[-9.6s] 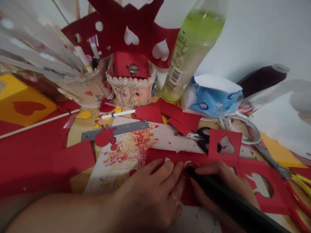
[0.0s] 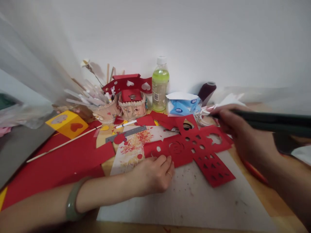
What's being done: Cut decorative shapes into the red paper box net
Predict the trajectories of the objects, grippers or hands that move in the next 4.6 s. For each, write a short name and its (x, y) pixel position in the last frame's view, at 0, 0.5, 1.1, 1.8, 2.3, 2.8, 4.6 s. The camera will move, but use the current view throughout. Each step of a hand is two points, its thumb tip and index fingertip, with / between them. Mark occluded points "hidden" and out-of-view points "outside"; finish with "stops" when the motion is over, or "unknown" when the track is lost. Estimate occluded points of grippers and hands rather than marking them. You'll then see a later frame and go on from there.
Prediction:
red paper box net with cutouts: (194, 145) (193, 153) (187, 159) (185, 160) (186, 159) (182, 138) (182, 143)
black craft knife: (246, 145) (211, 128) (203, 141) (205, 149) (202, 141) (204, 156) (192, 173)
left hand: (174, 171)/(173, 165) (166, 162)/(172, 158) (164, 161)/(173, 156) (164, 160)/(173, 156) (164, 161)/(173, 156) (164, 168)/(170, 160) (163, 170)/(170, 160)

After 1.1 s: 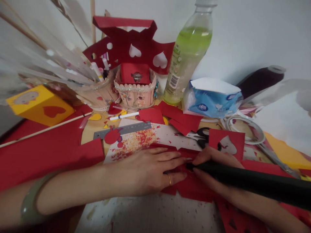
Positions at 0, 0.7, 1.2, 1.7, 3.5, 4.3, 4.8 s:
red paper box net with cutouts: (207, 188) (203, 188) (205, 187) (207, 158) (204, 166) (204, 165) (213, 171)
black craft knife: (253, 181) (249, 191) (247, 178) (258, 220) (215, 221) (216, 221) (232, 229)
left hand: (170, 179)/(183, 175) (170, 179)/(183, 175) (170, 179)/(183, 175) (171, 201)/(179, 184) (168, 201)/(179, 183) (168, 203)/(179, 184) (168, 193)/(176, 185)
right hand: (194, 166)/(198, 169) (198, 175)/(197, 178) (201, 167)/(201, 166) (193, 189)/(195, 189) (192, 195)/(200, 216) (192, 192)/(196, 207) (192, 191)/(192, 194)

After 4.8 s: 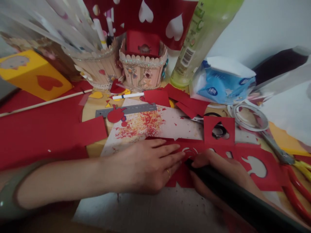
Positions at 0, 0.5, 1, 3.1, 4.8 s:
red paper box net with cutouts: (221, 151) (219, 155) (217, 154) (208, 154) (207, 153)
black craft knife: (238, 199) (231, 200) (227, 199) (228, 198) (242, 202)
left hand: (174, 170)/(181, 164) (173, 172)/(184, 163) (172, 171)/(184, 163) (178, 165)/(182, 163) (173, 176)/(183, 165)
right hand: (197, 168)/(199, 170) (195, 170)/(198, 176) (197, 173)/(201, 181) (199, 173)/(201, 181) (195, 178)/(202, 187)

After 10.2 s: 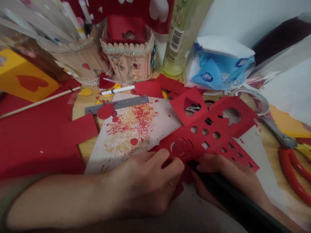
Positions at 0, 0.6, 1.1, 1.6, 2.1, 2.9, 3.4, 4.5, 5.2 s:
red paper box net with cutouts: (206, 131) (205, 131) (206, 131) (206, 131) (207, 132) (206, 132) (207, 134) (208, 132) (214, 143)
black craft knife: (236, 203) (239, 201) (240, 202) (252, 199) (267, 204) (273, 206) (267, 208) (263, 204) outside
left hand: (176, 177)/(180, 169) (177, 177)/(181, 167) (176, 176)/(178, 168) (174, 173)/(174, 170) (178, 160)/(175, 160) (179, 159)/(182, 158) (174, 155)/(179, 158) (176, 157)/(180, 160) (169, 94)/(166, 96)
right hand: (197, 171)/(206, 177) (196, 170)/(205, 176) (196, 169)/(204, 173) (196, 169)/(204, 171) (201, 167)/(207, 168) (198, 171)/(202, 168) (196, 165)/(204, 158) (194, 161)/(198, 152) (223, 154)/(229, 144)

